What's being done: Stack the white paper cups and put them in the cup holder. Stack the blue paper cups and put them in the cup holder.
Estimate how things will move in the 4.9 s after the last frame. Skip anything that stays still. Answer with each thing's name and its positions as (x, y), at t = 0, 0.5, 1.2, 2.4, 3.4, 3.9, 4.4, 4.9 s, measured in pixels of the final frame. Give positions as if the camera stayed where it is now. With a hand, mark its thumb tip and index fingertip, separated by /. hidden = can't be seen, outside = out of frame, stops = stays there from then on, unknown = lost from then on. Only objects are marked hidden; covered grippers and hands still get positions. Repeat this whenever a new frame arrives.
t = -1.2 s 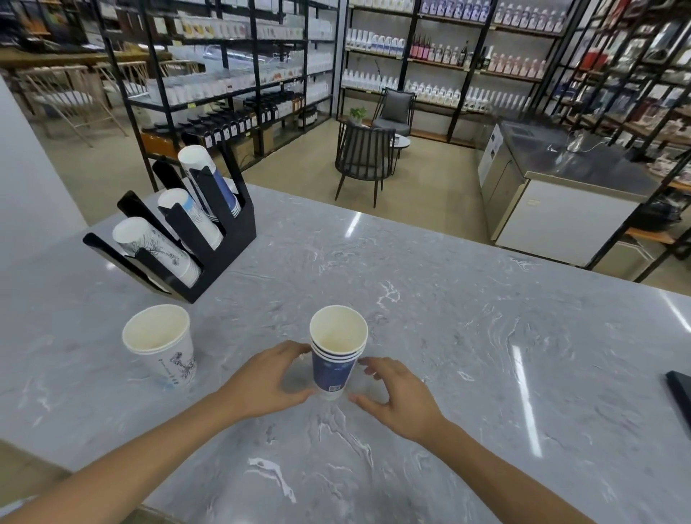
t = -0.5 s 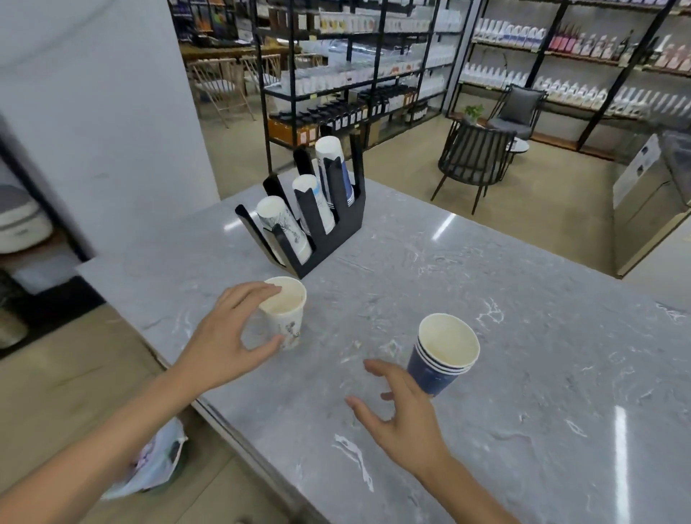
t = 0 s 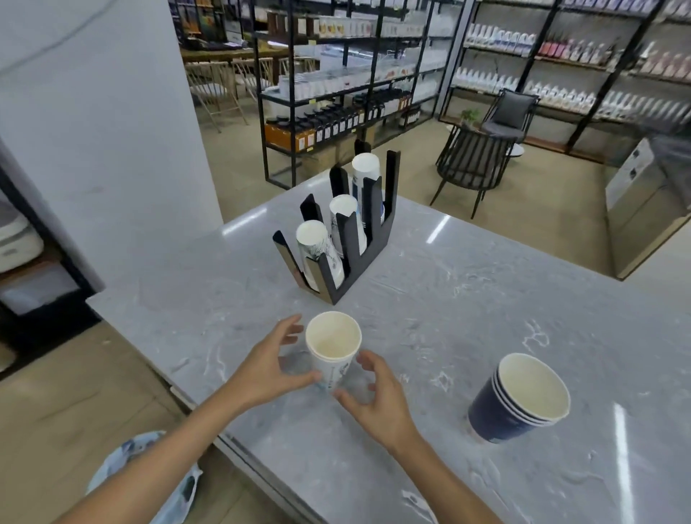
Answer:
white paper cup stack with light blue print: (334, 349) (333, 339) (356, 247) (338, 176) (342, 212) (348, 218) stops
left hand: (321, 378)/(302, 315) (324, 358)/(321, 307) (323, 224)/(328, 203) (321, 189)/(330, 172) (325, 207)/(338, 193) (334, 203)/(343, 171) (433, 305)/(465, 274) (496, 408)/(527, 363)
right hand: (334, 392)/(360, 353) (322, 376)/(343, 346) (359, 275)/(383, 257) (319, 161)/(347, 129) (327, 208)/(343, 187) (350, 210)/(382, 186) (483, 285)/(508, 264) (527, 427)/(571, 397)

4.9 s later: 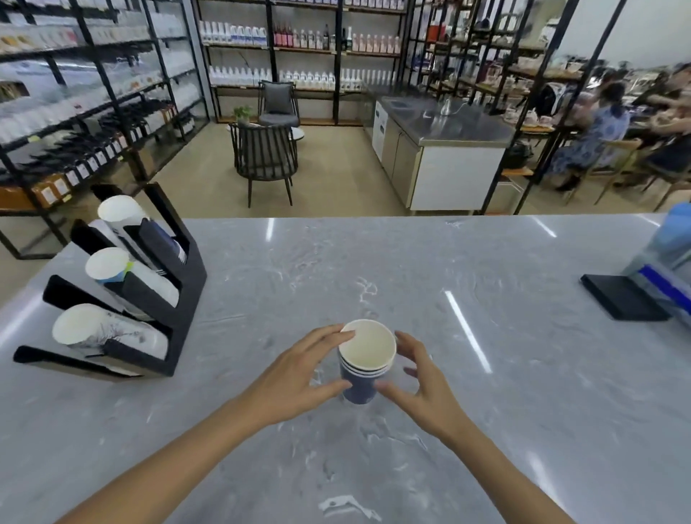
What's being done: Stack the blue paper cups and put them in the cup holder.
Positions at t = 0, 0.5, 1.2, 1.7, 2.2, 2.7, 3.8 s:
blue paper cup stack: (365, 362) (362, 354) (327, 261) (280, 225) (175, 157) (77, 149) (99, 211)
left hand: (349, 383)/(353, 330) (341, 354)/(344, 323) (284, 267)/(271, 233) (241, 267)/(219, 224) (160, 229)/(124, 165) (86, 217)/(60, 155) (78, 207)/(86, 179)
right hand: (374, 382)/(394, 334) (355, 401)/(367, 372) (357, 295)/(370, 276) (303, 236)/(319, 197) (175, 162)/(208, 90) (58, 145)/(82, 88) (98, 228)/(113, 190)

